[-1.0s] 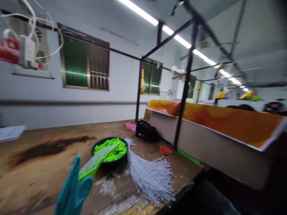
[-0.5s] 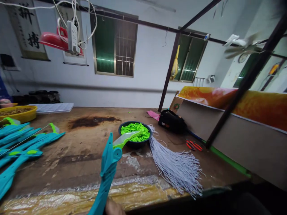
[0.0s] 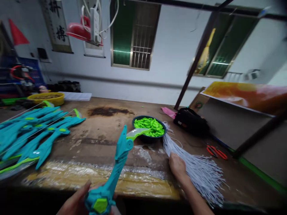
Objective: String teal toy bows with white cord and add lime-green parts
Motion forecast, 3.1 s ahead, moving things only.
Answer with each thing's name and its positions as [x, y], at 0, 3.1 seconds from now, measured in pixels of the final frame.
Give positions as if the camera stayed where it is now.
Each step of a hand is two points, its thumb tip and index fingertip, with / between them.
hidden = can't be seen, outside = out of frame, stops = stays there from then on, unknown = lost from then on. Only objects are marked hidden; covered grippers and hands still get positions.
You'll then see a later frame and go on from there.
right hand: [170, 157]/[170, 158] [116, 172]/[114, 177]

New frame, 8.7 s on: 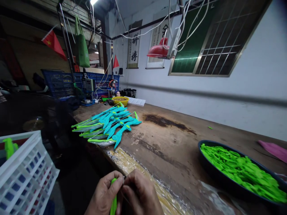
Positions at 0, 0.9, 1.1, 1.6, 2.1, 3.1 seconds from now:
teal toy bow with green limbs: [114, 202] [113, 204] [113, 204] [116, 208] [114, 210] [114, 210]
white cord: [124, 179] [124, 193] [124, 195] [128, 181] [125, 196] hidden
left hand: [123, 176]/[124, 188] [122, 177]/[123, 191] [122, 178]/[123, 189] [127, 181]/[125, 189] [121, 182]/[122, 189] [121, 182]/[122, 189]
right hand: [128, 186]/[127, 191] [128, 186]/[127, 190] [127, 186]/[127, 192] [128, 180]/[129, 182] [128, 184]/[124, 189] [125, 186]/[123, 190]

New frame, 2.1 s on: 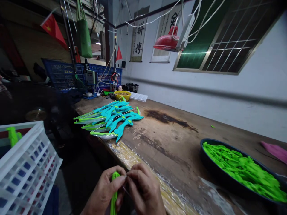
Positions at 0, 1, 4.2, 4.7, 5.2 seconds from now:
teal toy bow with green limbs: [114, 198] [114, 198] [138, 125] stops
white cord: [126, 186] hidden [124, 135] stops
teal toy bow with green limbs: hidden hidden hidden [127, 139] [128, 127]

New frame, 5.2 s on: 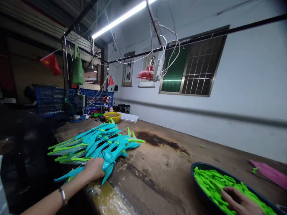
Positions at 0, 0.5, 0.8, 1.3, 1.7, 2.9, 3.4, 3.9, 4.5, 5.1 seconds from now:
teal toy bow with green limbs: [112, 155] [112, 160] [114, 174] [130, 199] [132, 207] hidden [143, 187] [145, 212] [145, 210] [142, 208]
small lime-green plastic insert: hidden [142, 201] [132, 213] outside [139, 214] hidden hidden hidden hidden hidden
small lime-green plastic insert: hidden hidden hidden hidden hidden hidden [209, 183] outside outside [148, 210]
left hand: [104, 172]/[102, 167] [116, 181]/[115, 174] [118, 203]/[121, 174] outside/[132, 171] outside/[144, 194] unknown

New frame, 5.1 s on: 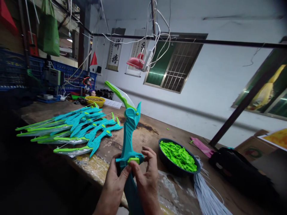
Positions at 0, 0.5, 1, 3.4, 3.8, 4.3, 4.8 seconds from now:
teal toy bow with green limbs: [129, 160] [126, 165] hidden hidden [63, 176] [66, 193] [67, 185]
small lime-green plastic insert: [133, 161] hidden hidden hidden [62, 176] [63, 198] [63, 188]
white cord: hidden hidden hidden [125, 189] [175, 199] [139, 188] [133, 183]
left hand: [131, 160]/[126, 153] [126, 167]/[120, 159] unknown
right hand: [135, 160]/[140, 154] [129, 165]/[133, 160] [150, 177]/[152, 172] [137, 159]/[134, 159] [186, 189]/[187, 186] [149, 186]/[147, 191] [137, 178]/[136, 180]

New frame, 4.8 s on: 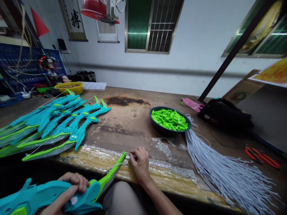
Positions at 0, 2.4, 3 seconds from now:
teal toy bow with green limbs: [27, 204] [26, 208] outside
white cord: [127, 159] outside outside
left hand: [77, 182]/[76, 185] outside/[48, 180] outside
right hand: [131, 153]/[130, 156] outside outside

